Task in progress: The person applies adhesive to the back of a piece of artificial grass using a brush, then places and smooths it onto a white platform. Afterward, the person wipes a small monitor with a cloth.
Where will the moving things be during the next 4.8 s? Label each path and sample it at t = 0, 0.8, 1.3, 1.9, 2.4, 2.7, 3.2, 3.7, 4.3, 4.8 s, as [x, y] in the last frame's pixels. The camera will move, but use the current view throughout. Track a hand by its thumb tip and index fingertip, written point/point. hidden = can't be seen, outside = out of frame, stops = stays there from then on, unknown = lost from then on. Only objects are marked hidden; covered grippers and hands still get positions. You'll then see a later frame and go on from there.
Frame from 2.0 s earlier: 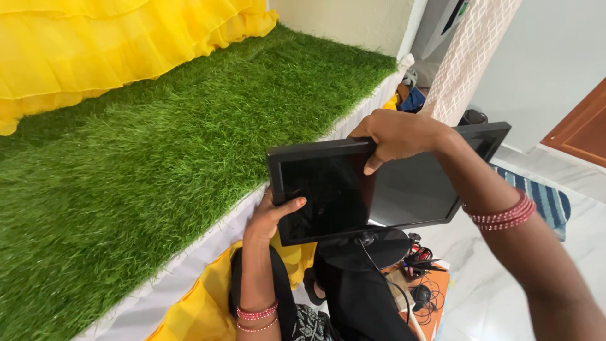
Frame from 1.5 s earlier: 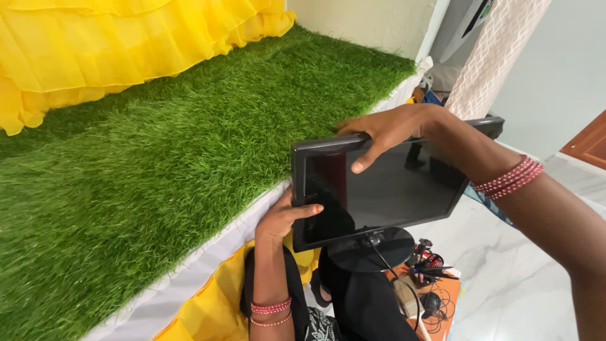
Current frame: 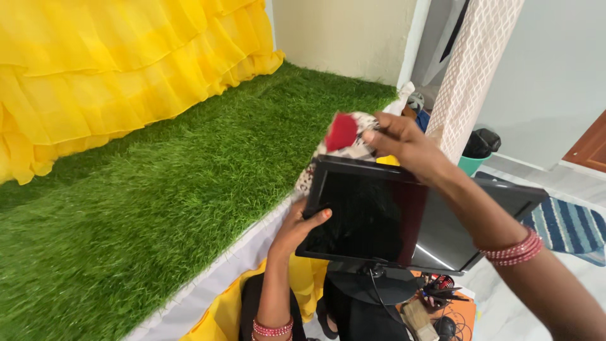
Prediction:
black computer monitor: [405, 218] [402, 223] [392, 215] [387, 203] [385, 210] [387, 208] [390, 210] [398, 206] [396, 205] [392, 206]
white, black and red patterned cloth: [345, 140] [434, 177] [521, 182] [397, 191] [492, 176] [398, 164] [469, 183] [360, 186] [464, 180] [391, 178]
left hand: [328, 215]/[325, 208] [320, 208]/[319, 190] [310, 204]/[312, 197] [312, 201]/[314, 205] [305, 206]/[307, 208] [303, 207]/[306, 204] [305, 207]/[306, 210] [313, 206]/[317, 206] [310, 203]/[310, 207] [317, 207]/[314, 213]
right hand: [362, 138]/[356, 136] [452, 192]/[437, 168] [488, 205]/[510, 179] [363, 210]/[374, 192] [456, 178]/[488, 164] [357, 181]/[376, 154] [430, 192]/[454, 179] [322, 213]/[328, 188] [426, 198]/[442, 183] [365, 202]/[381, 178]

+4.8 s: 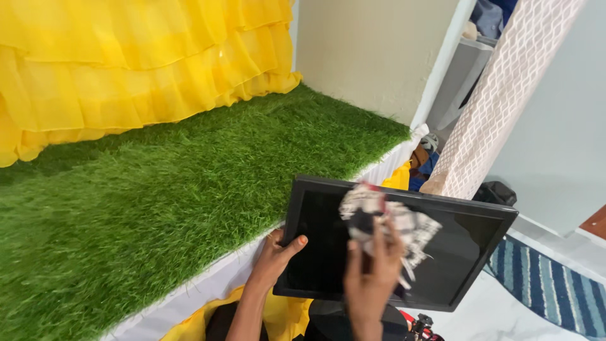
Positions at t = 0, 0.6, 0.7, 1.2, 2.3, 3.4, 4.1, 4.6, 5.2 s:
white, black and red patterned cloth: [386, 222] [313, 235] [312, 239] [312, 254] [453, 243] [406, 230] [321, 213] [395, 218] [324, 226]
left hand: [306, 237]/[303, 241] [276, 231]/[294, 230] [277, 229]/[296, 231] [294, 235]/[300, 238] [295, 233]/[284, 248] [289, 228]/[280, 246] [295, 241]/[303, 234] [302, 245]/[292, 248] [296, 243]/[299, 238]
right hand: [355, 242]/[376, 220] [292, 265]/[286, 245] [287, 268]/[285, 248] [286, 284]/[286, 266] [431, 248]/[455, 246] [393, 242]/[401, 243] [305, 258]/[305, 228] [368, 241]/[384, 220] [304, 264]/[310, 227]

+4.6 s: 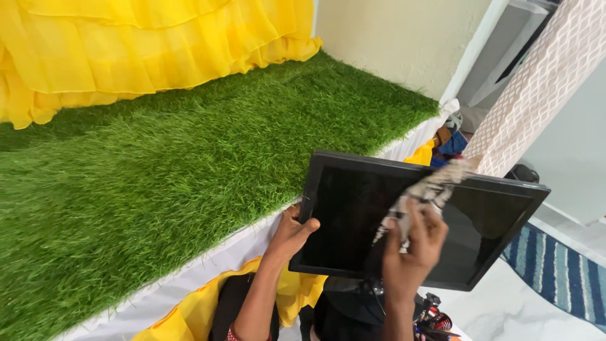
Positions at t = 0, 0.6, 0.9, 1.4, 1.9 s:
white, black and red patterned cloth: [422, 199] [344, 204] [343, 225] [410, 241] [315, 256]
left hand: [318, 222]/[307, 224] [312, 220]/[315, 215] [311, 212]/[306, 221] [310, 207]/[298, 224] [309, 207]/[301, 225]
right hand: [390, 222]/[410, 201] [321, 242]/[330, 205] [334, 257]/[332, 227] [376, 255]/[401, 233] [305, 285]/[299, 258]

